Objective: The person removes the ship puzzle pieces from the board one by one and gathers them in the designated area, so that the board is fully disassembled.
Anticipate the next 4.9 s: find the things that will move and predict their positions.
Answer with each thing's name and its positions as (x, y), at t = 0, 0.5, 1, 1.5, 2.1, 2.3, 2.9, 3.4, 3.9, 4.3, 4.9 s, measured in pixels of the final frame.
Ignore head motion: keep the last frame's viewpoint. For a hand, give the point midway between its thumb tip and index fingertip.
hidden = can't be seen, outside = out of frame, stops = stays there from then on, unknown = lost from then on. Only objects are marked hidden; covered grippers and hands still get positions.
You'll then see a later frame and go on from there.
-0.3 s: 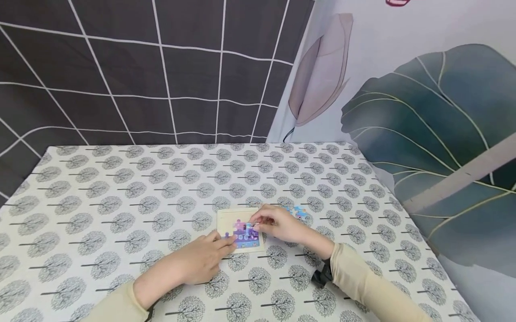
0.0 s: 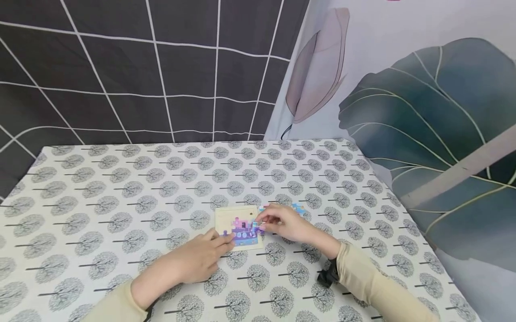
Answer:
purple puzzle piece: (257, 230) (266, 231) (267, 234) stops
left hand: (229, 254) (229, 253) (229, 253) (230, 254) (231, 252) (232, 251) (238, 250) stops
right hand: (261, 227) (271, 228) (270, 230) (270, 230) (271, 230) (271, 229) (265, 222) (256, 219) (242, 221) (237, 224) (237, 225)

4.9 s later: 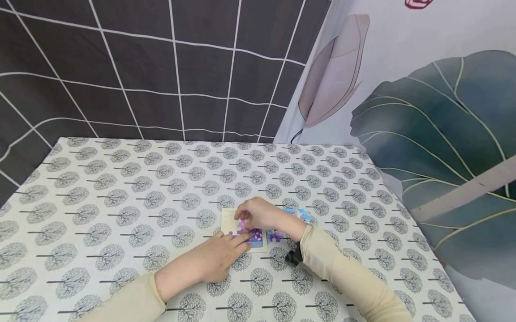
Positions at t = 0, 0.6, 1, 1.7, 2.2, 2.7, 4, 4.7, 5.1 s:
pink and purple puzzle piece: (243, 226) (244, 224) (244, 224) (244, 228) (252, 224) (263, 226) (292, 233) stops
right hand: (243, 227) (246, 228) (244, 228) (244, 226) (252, 221) (264, 222) (295, 231) stops

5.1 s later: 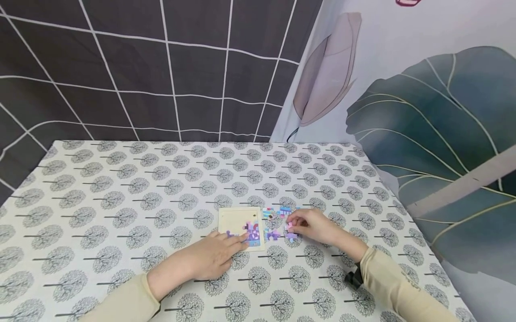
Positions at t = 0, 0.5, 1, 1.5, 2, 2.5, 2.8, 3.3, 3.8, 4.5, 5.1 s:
right hand: (292, 228) (291, 229) (290, 229) (290, 230) (290, 228) (275, 230) (263, 229) (257, 230) stops

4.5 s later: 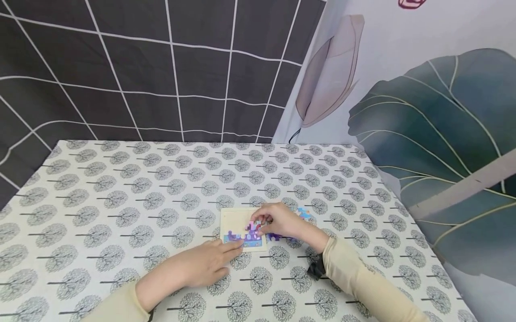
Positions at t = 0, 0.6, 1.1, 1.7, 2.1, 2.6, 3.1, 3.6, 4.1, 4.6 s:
purple and white puzzle piece: (253, 226) (254, 228) (259, 226) (272, 224) (278, 224) (294, 228) (303, 230) (307, 232) stops
right hand: (257, 229) (256, 231) (259, 227) (275, 225) (282, 225) (296, 230) (306, 232) (312, 232) stops

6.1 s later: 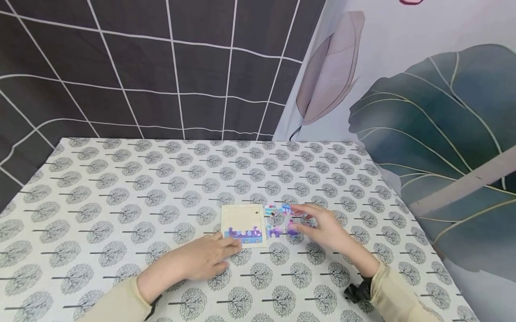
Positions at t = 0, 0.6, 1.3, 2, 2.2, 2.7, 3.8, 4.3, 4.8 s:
blue and purple corner puzzle piece: (230, 233) (230, 233) (230, 233) (229, 234) (229, 234) (230, 233) (231, 234) (231, 233) (240, 230)
right hand: (294, 217) (261, 216) (234, 223) (232, 232) (232, 233) (234, 235) (233, 235) (235, 230) (244, 226)

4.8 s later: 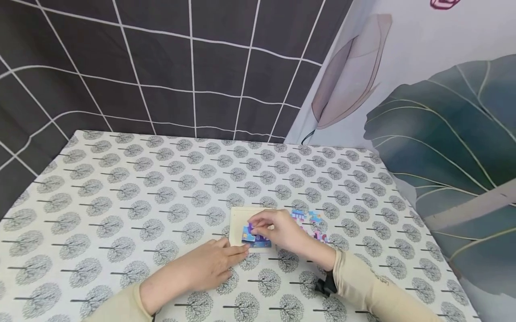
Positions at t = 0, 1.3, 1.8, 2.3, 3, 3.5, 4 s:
blue and purple corner puzzle piece: (249, 233) (279, 257) (285, 259) stops
right hand: (254, 230) (284, 255) (290, 259) (290, 259) (288, 258) (288, 256) (283, 243)

